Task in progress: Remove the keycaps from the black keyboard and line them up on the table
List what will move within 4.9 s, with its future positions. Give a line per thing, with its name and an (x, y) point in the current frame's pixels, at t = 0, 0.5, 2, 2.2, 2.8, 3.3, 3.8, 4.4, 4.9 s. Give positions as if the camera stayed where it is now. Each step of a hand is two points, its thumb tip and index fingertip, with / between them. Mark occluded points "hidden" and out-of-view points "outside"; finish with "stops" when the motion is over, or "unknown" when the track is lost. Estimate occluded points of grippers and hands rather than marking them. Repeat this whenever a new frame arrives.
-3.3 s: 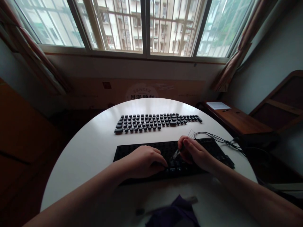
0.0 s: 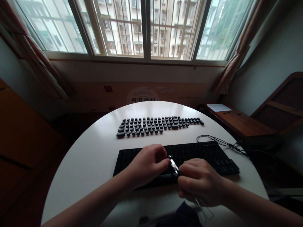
wire keycap puller: (182, 178) (189, 164) (175, 131) (176, 132) (176, 132) (176, 133) (176, 133) (194, 116) (190, 150)
small black keycap: (168, 157) (159, 148) (165, 133) (166, 134) (166, 133) (165, 132) stops
left hand: (169, 163)/(166, 162) (162, 153)/(157, 154) (159, 163)/(155, 164) (159, 164)/(155, 165) (159, 164)/(155, 165) (159, 164)/(156, 165) (159, 164)/(156, 165) (159, 165)/(156, 165) (168, 175)/(172, 168)
right hand: (179, 195)/(185, 191) (185, 169)/(185, 170) (167, 134)/(165, 132) (168, 135)/(165, 133) (168, 134)/(166, 134) (167, 134)/(165, 132) (168, 134)/(164, 131) (189, 114)/(180, 117) (185, 153)/(182, 149)

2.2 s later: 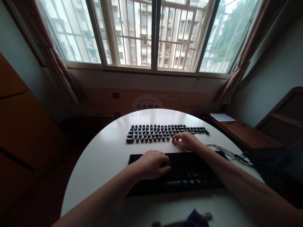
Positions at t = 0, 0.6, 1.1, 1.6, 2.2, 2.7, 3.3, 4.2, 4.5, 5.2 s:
wire keycap puller: (183, 140) (183, 140) (183, 141) (183, 140) (204, 125) (199, 157) (198, 158) (199, 163) (198, 161) (199, 165)
left hand: (169, 170)/(165, 171) (169, 169)/(165, 171) (169, 170)/(166, 171) (169, 170)/(166, 170) (169, 170)/(166, 170) (179, 180)/(183, 174) (180, 180)/(182, 162) stops
right hand: (175, 142)/(172, 140) (176, 141)/(173, 141) (175, 141)/(172, 139) (175, 141)/(172, 138) (199, 123)/(190, 125) (196, 159)/(191, 156) (194, 160)/(195, 166) (193, 168)/(195, 171) (194, 165)/(194, 169) (194, 170)/(196, 172)

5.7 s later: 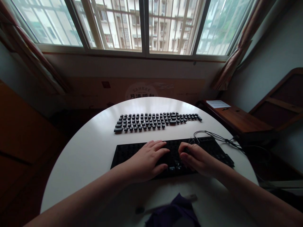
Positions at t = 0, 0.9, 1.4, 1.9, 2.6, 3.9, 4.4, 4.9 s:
wire keycap puller: (185, 150) (187, 155) (189, 166) (179, 173) (187, 150) (163, 134) (176, 123) (176, 125)
small black keycap: hidden hidden (168, 155) (166, 156) (161, 150) (153, 134) (167, 125) (168, 127)
left hand: (166, 167)/(170, 152) (166, 167)/(170, 152) (169, 159)/(168, 157) (166, 159)/(163, 159) (163, 154)/(159, 155) (157, 135)/(154, 139) (158, 145)/(158, 147) (159, 149)/(158, 152)
right hand: (180, 156)/(182, 159) (184, 153)/(184, 157) (183, 173)/(181, 170) (174, 180)/(177, 178) (177, 156)/(180, 156) (158, 138)/(157, 140) (169, 127)/(168, 126) (169, 128)/(168, 128)

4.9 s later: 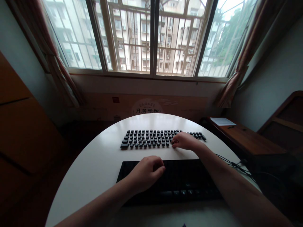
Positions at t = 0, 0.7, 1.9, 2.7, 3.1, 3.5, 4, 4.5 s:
wire keycap puller: (181, 143) (180, 142) (195, 125) (203, 171) (203, 172) (202, 177) (200, 183) (205, 179)
left hand: (165, 168)/(163, 172) (164, 167)/(163, 171) (170, 183)/(171, 185) (183, 217)/(193, 192) (182, 217)/(193, 193) (180, 216)/(193, 193) (181, 216)/(193, 192) (179, 214)/(192, 192)
right hand: (174, 146)/(173, 146) (174, 145)/(174, 145) (195, 117)/(182, 126) (206, 162)/(201, 172) (205, 164)/(201, 174) (201, 171)/(200, 180) (194, 182)/(197, 188) (200, 174)/(201, 182)

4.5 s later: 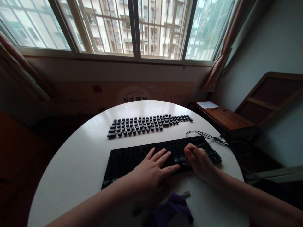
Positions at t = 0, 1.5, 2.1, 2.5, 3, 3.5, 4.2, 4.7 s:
wire keycap puller: (190, 154) (196, 153) (166, 142) (178, 129) (180, 131) (178, 132) (177, 130) (176, 123)
long black keycap: (180, 160) (160, 148) (154, 143) (169, 129) (171, 132) (170, 131) (167, 128) (167, 126)
left hand: (168, 186)/(179, 167) (157, 154)/(159, 149) (152, 147)/(151, 144) (147, 148)/(146, 145) (148, 152)/(147, 154) (150, 154)/(147, 156) (151, 157)/(149, 158) (151, 156)/(150, 157)
right hand: (185, 150)/(187, 157) (190, 153)/(191, 157) (157, 147)/(154, 142) (170, 132)/(167, 130) (172, 133)/(169, 131) (172, 133)/(168, 133) (173, 132)/(166, 129) (174, 124)/(167, 120)

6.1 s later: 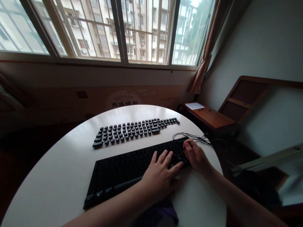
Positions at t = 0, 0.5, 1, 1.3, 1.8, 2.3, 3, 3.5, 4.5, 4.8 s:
wire keycap puller: (187, 149) (186, 149) (184, 151) (184, 154) (192, 150) (195, 177) (194, 144) (175, 141) (170, 129) (169, 127)
small black keycap: hidden hidden hidden hidden (181, 155) (176, 162) (163, 145) (164, 141) (162, 130) (162, 130)
left hand: (179, 181)/(183, 163) (180, 181)/(184, 164) (181, 181)/(184, 164) (180, 182)/(184, 163) (180, 182)/(184, 164) (177, 163)/(176, 163) (165, 147)/(163, 152) (165, 144)/(163, 147) (172, 164)/(169, 150) unknown
right hand: (186, 144)/(185, 149) (184, 145)/(184, 150) (182, 147)/(181, 151) (182, 152)/(181, 155) (190, 144)/(189, 149) (189, 175)/(188, 179) (189, 144)/(185, 146) (166, 149)/(160, 146) (163, 131)/(161, 129) (163, 130)/(161, 128)

